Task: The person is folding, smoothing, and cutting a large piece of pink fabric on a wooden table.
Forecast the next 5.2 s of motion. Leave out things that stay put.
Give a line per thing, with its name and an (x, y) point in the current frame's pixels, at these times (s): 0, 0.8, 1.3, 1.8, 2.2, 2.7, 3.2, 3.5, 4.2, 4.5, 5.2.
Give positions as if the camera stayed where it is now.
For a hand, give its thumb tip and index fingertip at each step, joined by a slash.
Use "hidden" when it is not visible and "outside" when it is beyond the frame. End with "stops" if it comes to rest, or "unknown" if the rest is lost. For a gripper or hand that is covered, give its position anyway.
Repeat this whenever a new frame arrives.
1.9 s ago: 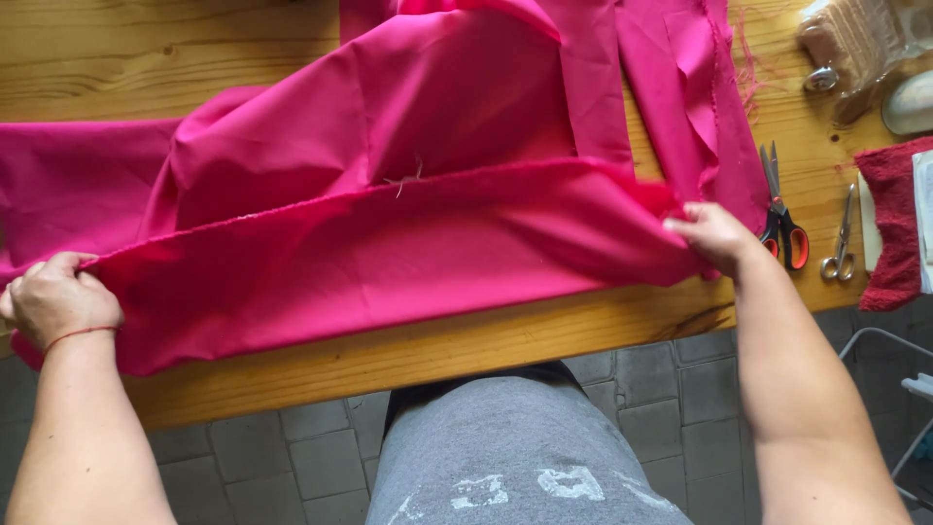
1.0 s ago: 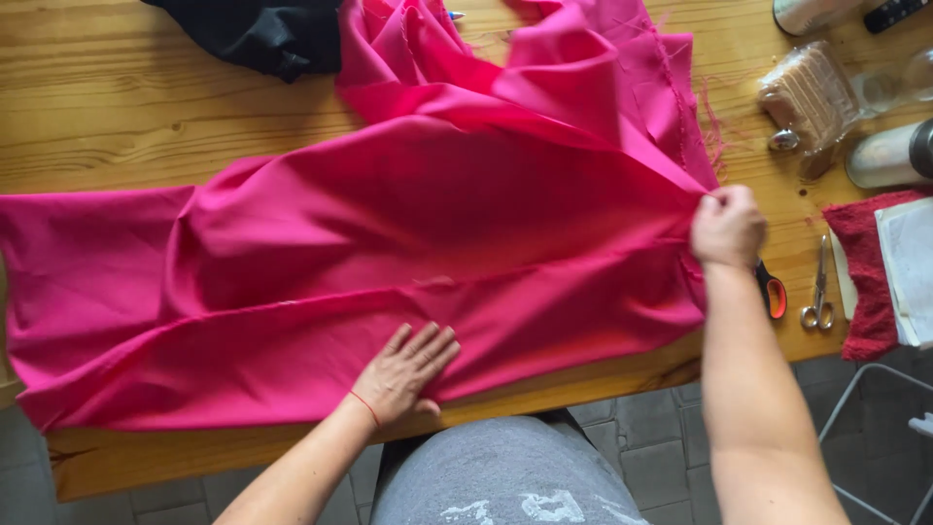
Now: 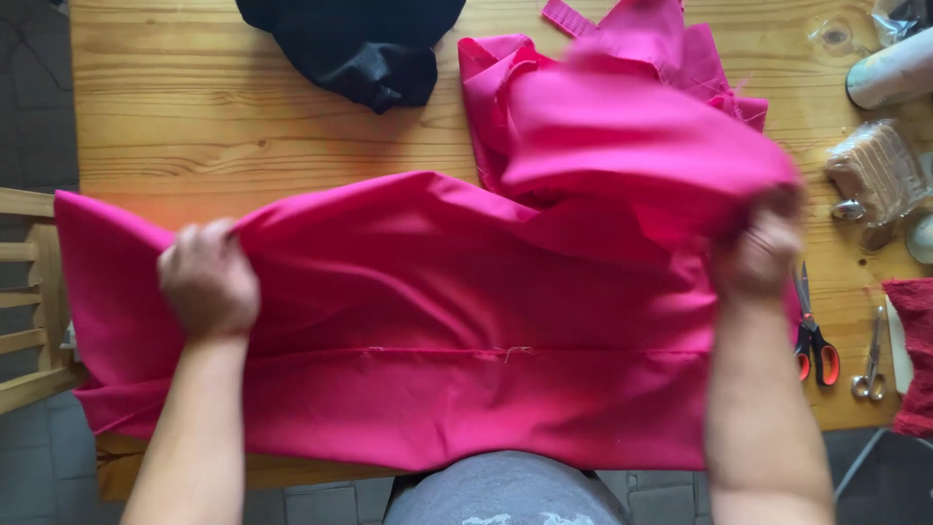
large pink fabric: (430, 306) (444, 322) (454, 320) (470, 334) (443, 309) (438, 259) (443, 262) (453, 257) (477, 258) (467, 265) (436, 269)
left hand: (235, 241)/(238, 234) (323, 287)/(318, 284) (370, 329)/(366, 298) (372, 398)/(372, 388) (222, 326)/(230, 304) (300, 249)/(256, 171) (363, 319)/(319, 263) (351, 317)/(306, 265) (487, 392)/(489, 348) (475, 392)/(478, 346) (461, 378)/(461, 339)
right hand: (749, 190)/(759, 175) (548, 182)/(579, 115) (669, 164)/(680, 129) (511, 195)/(523, 127) (597, 113)/(599, 105) (719, 96)/(742, 87) (611, 204)/(614, 151) (653, 209)/(663, 166) (753, 271)/(786, 236) (796, 261)/(810, 254) (765, 285)/(765, 280)

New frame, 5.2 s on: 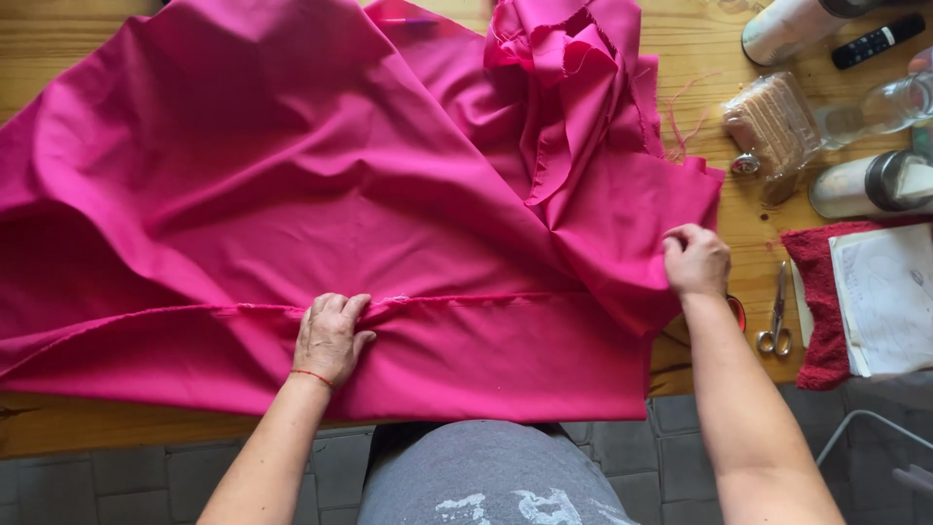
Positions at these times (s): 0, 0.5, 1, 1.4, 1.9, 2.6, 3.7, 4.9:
large pink fabric: (335, 226) (329, 218) (310, 224) (315, 234) (318, 242) (309, 229) (316, 248) (303, 235)
left hand: (369, 338)/(367, 298) (319, 330)/(289, 276) (278, 339)/(239, 287) (275, 338)/(239, 287) (264, 276)/(254, 258) (233, 107)/(209, 73) (260, 352)/(256, 322) (397, 380)/(401, 322)
right hand: (667, 240)/(668, 235) (691, 234)/(694, 227) (508, 286)/(500, 280) (737, 255)/(747, 243) (527, 287)/(538, 243) (482, 303)/(485, 264) (565, 295)/(569, 267) (422, 343)/(431, 344)

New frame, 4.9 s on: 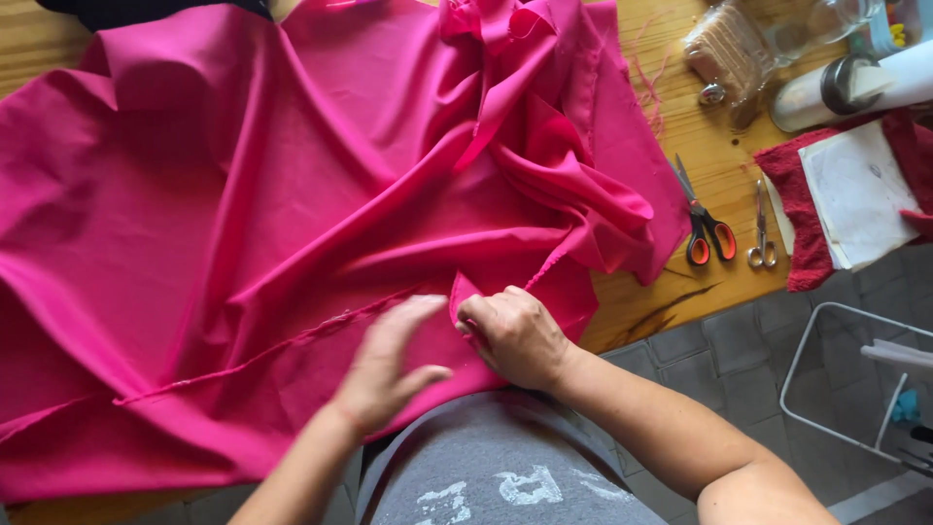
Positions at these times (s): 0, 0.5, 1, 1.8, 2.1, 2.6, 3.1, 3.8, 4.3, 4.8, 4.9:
large pink fabric: (321, 241) (346, 224) (354, 222) (353, 226) (351, 228) (344, 232) (336, 227) (390, 215) (346, 220) (403, 221) (415, 222)
black and red scissors: (700, 217) (698, 215) (698, 212) (603, 365) (599, 357) (581, 349) (712, 263) (737, 249) stops
narrow pink fabric strip: hidden hidden hidden hidden hidden hidden hidden (788, 298) (900, 187) (753, 201) (753, 201)
left hand: (444, 364)/(435, 308) (494, 321)/(499, 321) (518, 279)/(549, 263) (543, 292)/(578, 255) (548, 304)/(583, 267) (551, 317)/(583, 283) (507, 288)/(510, 277) (648, 291)/(669, 261) (551, 116)/(554, 121) unknown
right hand: (463, 322)/(472, 322) (696, 242)/(710, 220) (696, 241)/(720, 227) (629, 422)/(595, 386) (638, 416)/(579, 382) (596, 402)/(570, 378) (698, 286)/(710, 285) (836, 311)/(776, 308) outside (649, 236)/(687, 195) (646, 236)/(685, 199)

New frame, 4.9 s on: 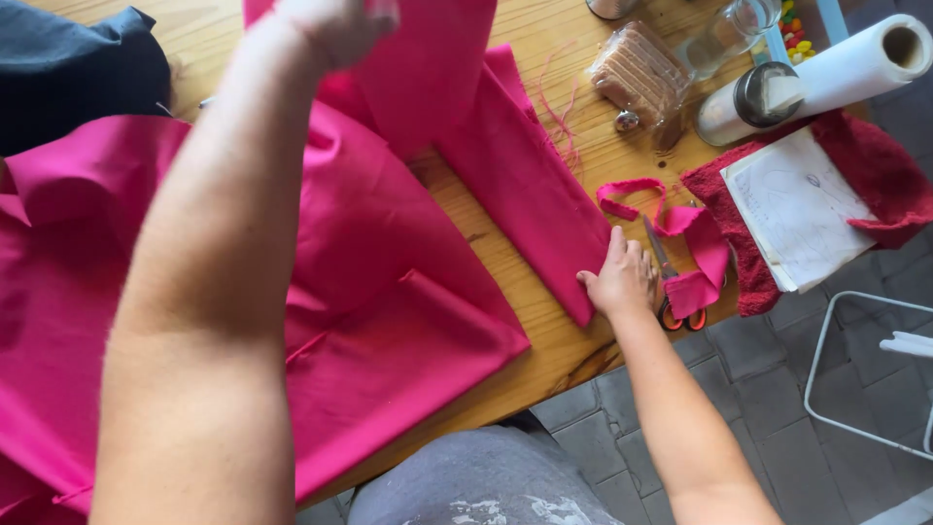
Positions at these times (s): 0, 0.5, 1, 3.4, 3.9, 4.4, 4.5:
large pink fabric: (321, 299) (241, 297) (219, 328) (243, 286) (277, 250) (284, 230) (248, 237)
smaller folded pink fabric piece: (525, 190) (572, 187) (608, 175) stops
left hand: (394, 57)/outside (340, 311)/(336, 281) (255, 423)/(211, 385) outside unknown
right hand: (581, 274)/(617, 232) (657, 246)/(677, 235) (465, 317)/(476, 283) (624, 274)/(616, 267) (637, 214)/(649, 241) (579, 179)/(593, 173) (572, 199)/(590, 180)

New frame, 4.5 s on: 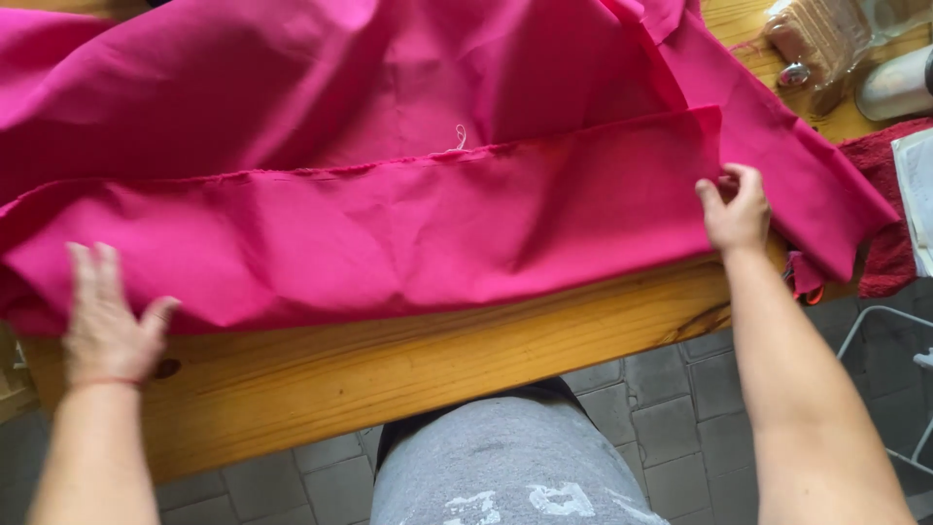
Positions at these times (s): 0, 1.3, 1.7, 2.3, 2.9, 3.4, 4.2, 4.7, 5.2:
large pink fabric: (379, 168) (358, 228) (356, 220) (374, 168) (382, 193) (393, 242) (387, 245) (384, 241) (371, 216)
left hand: (172, 299)/(100, 247) (103, 259)/(89, 229) (196, 126)/(158, 65) (140, 135)/(51, 67) (251, 309)/(167, 275) (259, 370)/(186, 343) (230, 158)/(203, 120) (252, 124)/(246, 121) (218, 113)/(186, 65)
right hand: (702, 182)/(726, 165) (599, 115)/(614, 93) (528, 25)/outside outside (568, 247)/(607, 187) (588, 293)/(625, 240) (493, 103)/(505, 65) (478, 61)/(475, 59) (491, 44)/outside

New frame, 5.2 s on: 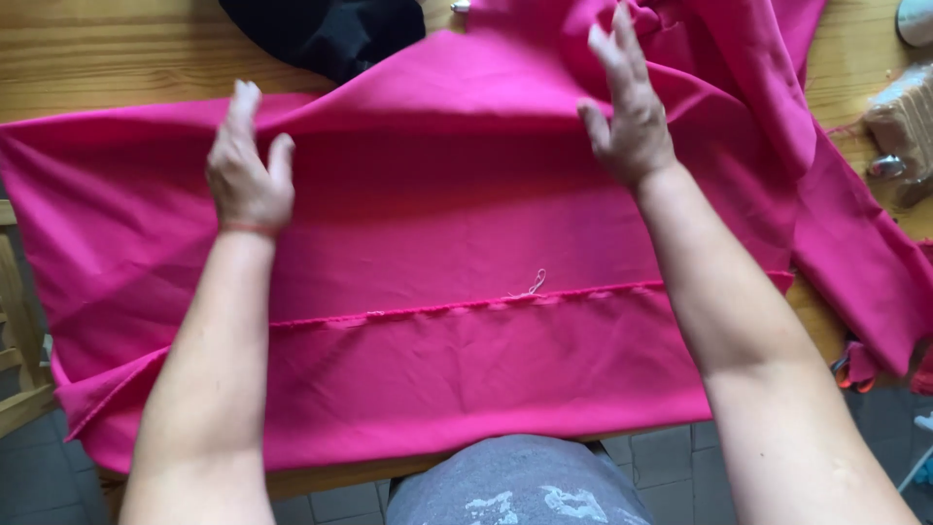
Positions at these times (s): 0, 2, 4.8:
large pink fabric: (437, 270) (485, 270) (439, 252)
left hand: (286, 145)/(261, 95) (266, 321)/(183, 302) unknown
right hand: (585, 102)/(593, 44) (755, 271)/(790, 257) (710, 248)/(737, 227)

